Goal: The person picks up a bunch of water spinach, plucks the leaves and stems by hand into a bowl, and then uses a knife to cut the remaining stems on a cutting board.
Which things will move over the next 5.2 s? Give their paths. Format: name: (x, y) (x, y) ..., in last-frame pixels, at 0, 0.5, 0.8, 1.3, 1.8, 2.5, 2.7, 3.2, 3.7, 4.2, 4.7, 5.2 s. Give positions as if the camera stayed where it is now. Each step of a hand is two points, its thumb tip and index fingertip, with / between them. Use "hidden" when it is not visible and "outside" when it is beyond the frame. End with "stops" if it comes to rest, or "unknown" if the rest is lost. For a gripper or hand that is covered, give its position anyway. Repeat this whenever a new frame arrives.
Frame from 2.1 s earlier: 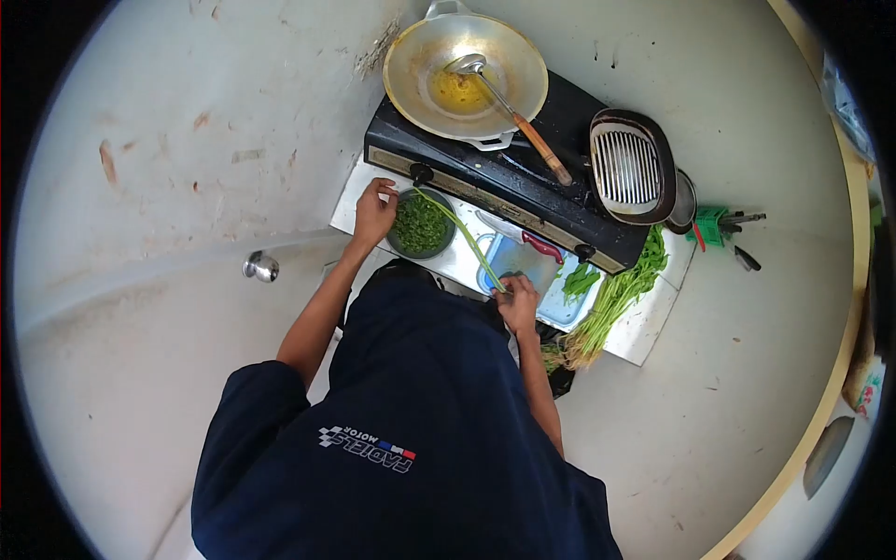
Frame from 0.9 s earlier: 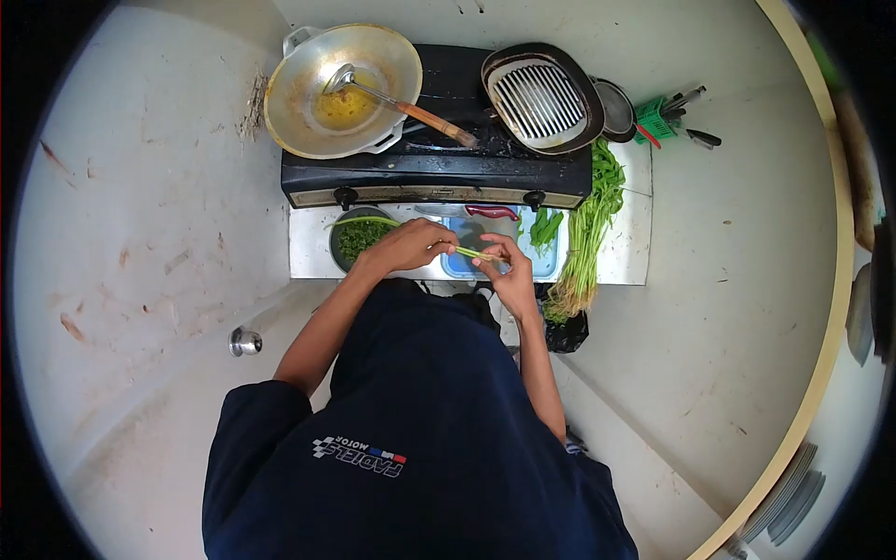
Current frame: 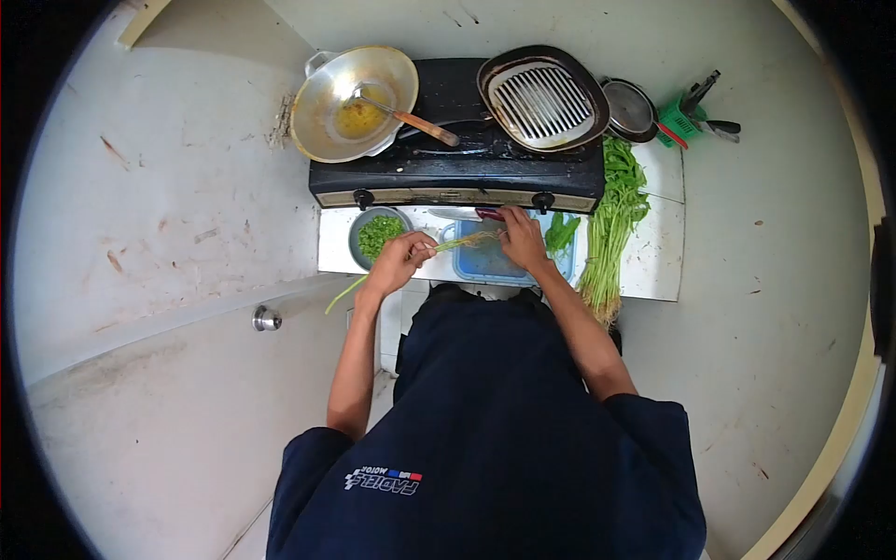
green water spinach stalk: (392, 263) (397, 278) (404, 272) (449, 242) (448, 245) (442, 244) (443, 245) (442, 245) stops
red-handled knife: (476, 213) (477, 220) (499, 236) (554, 256) (524, 260) (508, 270) (510, 272) (507, 266) stops
water spinach root end: (479, 238) (470, 239) (478, 241) (519, 236) (519, 236) (517, 236) (518, 236) (511, 238) stops
left hand: (432, 253)/(433, 247) (429, 261)/(428, 258) (440, 256)/(441, 253) (488, 237)/(491, 233) (485, 241)/(489, 234) (483, 242)/(493, 233) stops
right hand: (504, 232)/(501, 212) (496, 234)/(491, 217) (513, 254)/(513, 239) (552, 274)/(560, 276) (525, 273)/(533, 277) (505, 283)/(517, 289) (507, 282)/(518, 288) (504, 279)/(514, 284) stops

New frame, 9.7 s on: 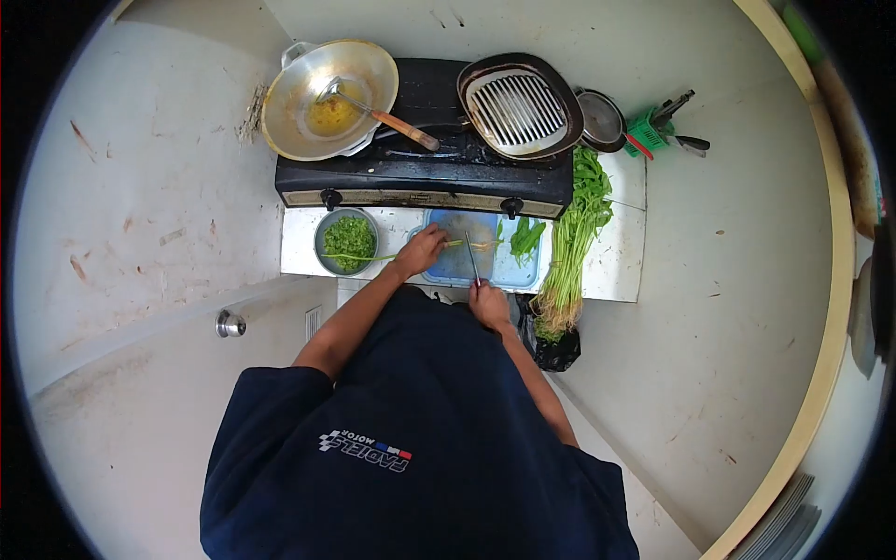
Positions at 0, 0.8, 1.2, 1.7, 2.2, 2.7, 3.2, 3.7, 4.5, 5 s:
green water spinach stalk: (396, 255) (386, 262) (395, 246) (396, 232) (399, 225) (400, 225) (424, 222) stops
red-handled knife: (475, 272) (461, 261) stops
water spinach root end: (483, 245) (483, 245) (483, 245) (483, 245) (483, 245) (483, 245) (483, 245) (480, 250) (474, 259) (477, 285)
left hand: (444, 245)/(448, 239) (434, 245)/(436, 238) (448, 242)/(449, 233) (419, 241)/(420, 233) (373, 228)/(378, 221) (361, 222)/(364, 209) (431, 236)/(434, 231) (476, 252)/(483, 238) (476, 270)/(478, 265) (477, 297)/(480, 288)
right hand: (471, 285)/(480, 288) (475, 277)/(473, 261) (473, 225)/(462, 225) (468, 233)/(466, 230) (474, 227)/(474, 224) (474, 242)/(480, 225) (486, 279)/(495, 267) (481, 269)/(490, 258) (484, 277)/(484, 273) (479, 303)/(480, 300)

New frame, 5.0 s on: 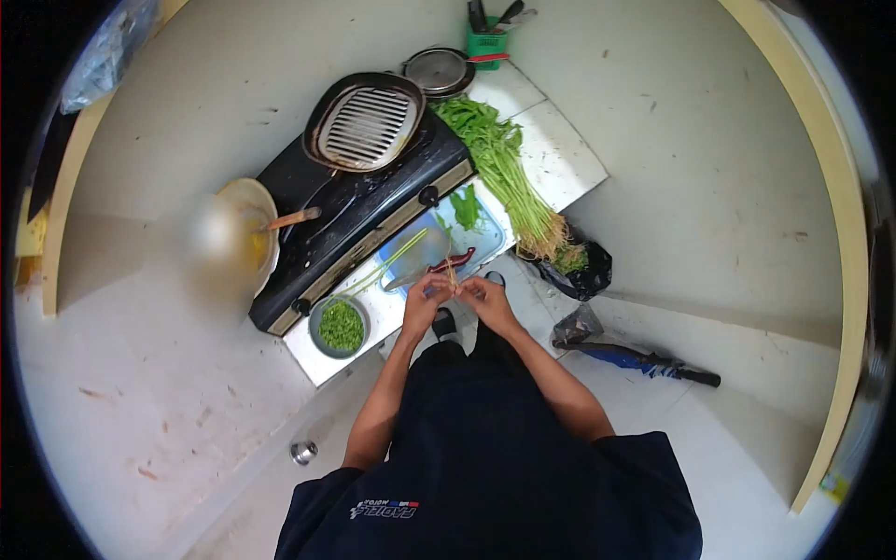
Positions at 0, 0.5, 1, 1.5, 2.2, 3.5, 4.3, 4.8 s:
water spinach root end: (452, 279) (489, 333) (500, 327) (537, 316) (579, 287) hidden hidden hidden
left hand: (451, 289)/(449, 280) (486, 341)/(487, 331) (498, 334)/(497, 330) (528, 321)/(530, 316) (567, 289)/(570, 287) (490, 317)/(495, 307) (374, 290)/(367, 279) (381, 276)/(376, 259)
right hand: (460, 292)/(459, 289) (491, 345)/(491, 345) (505, 336)/(505, 333) (538, 324)/(539, 322) (577, 300)/(575, 300) (511, 319)/(512, 314) (440, 294)/(439, 285) (447, 275)/(436, 259)

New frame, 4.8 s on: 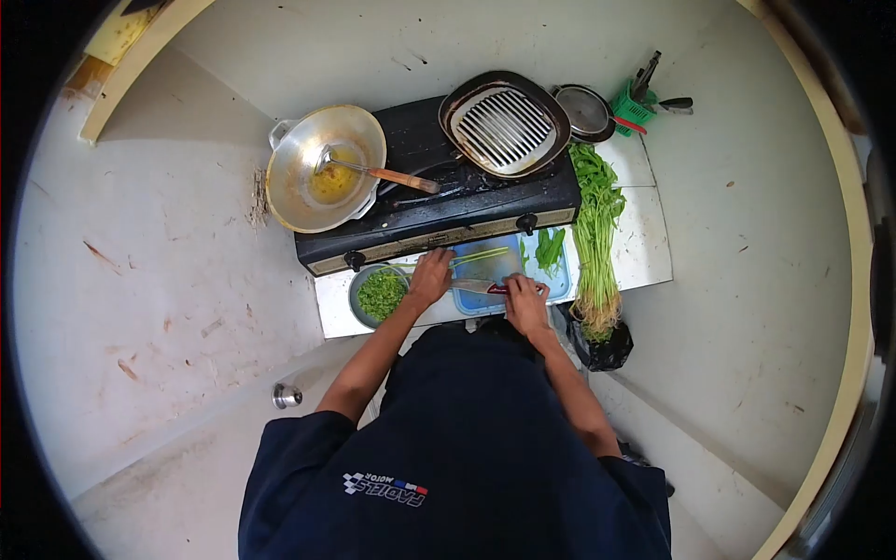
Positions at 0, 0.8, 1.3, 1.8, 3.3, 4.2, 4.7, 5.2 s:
green water spinach stalk: (455, 260) (468, 273) (467, 275) (468, 274) (475, 273) (475, 270) (484, 268) (495, 265)
red-handled knife: (490, 288) (537, 285) (537, 273) (532, 277) (500, 298) (490, 291) (505, 288) (545, 293)
left hand: (449, 272)/(453, 254) (466, 278)/(469, 271) (467, 283)/(468, 274) (468, 282)/(470, 272) (477, 278)/(477, 274) (476, 278)/(477, 274) (487, 293)/(489, 285) (520, 282)/(522, 272)
right hand: (510, 301)/(508, 283) (548, 303)/(551, 293) (548, 292)/(552, 285) (544, 295)/(547, 289) (507, 312)/(514, 308) (493, 300)/(502, 295) (514, 306)/(519, 305) (545, 306)/(546, 312)

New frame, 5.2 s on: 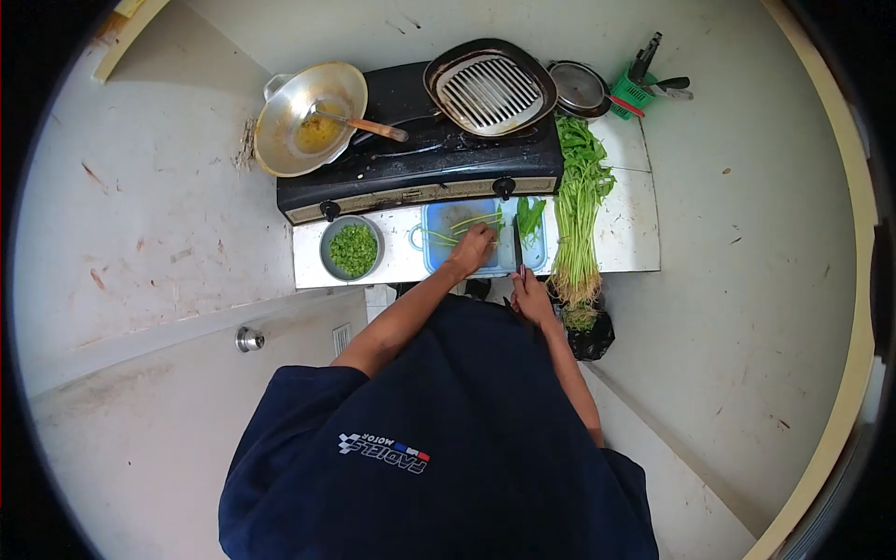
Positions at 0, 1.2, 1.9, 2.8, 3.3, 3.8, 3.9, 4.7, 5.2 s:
green water spinach stalk: (469, 228) (466, 232) (467, 230) (469, 225) (470, 225) (470, 226) (471, 225) (480, 222) (487, 229)
red-handled knife: (519, 263) (472, 266) (458, 266) (449, 256) (454, 269) (451, 260) (449, 256) (518, 280) (502, 280)
left hand: (491, 246)/(494, 237) (439, 241)/(443, 237) (438, 242)/(441, 240) (438, 239)/(441, 237) (440, 239)/(442, 237) (440, 242)/(442, 239) (440, 244)/(442, 240) (466, 230)/(472, 218) (473, 241)/(477, 232)
right hand: (514, 274)/(516, 281) (472, 281)/(482, 278) (459, 279)/(470, 278) (449, 268)/(460, 272) (453, 278)/(463, 280) (450, 269)/(461, 270) (449, 266)/(459, 266) (522, 288)/(524, 293) (506, 278)/(504, 291)

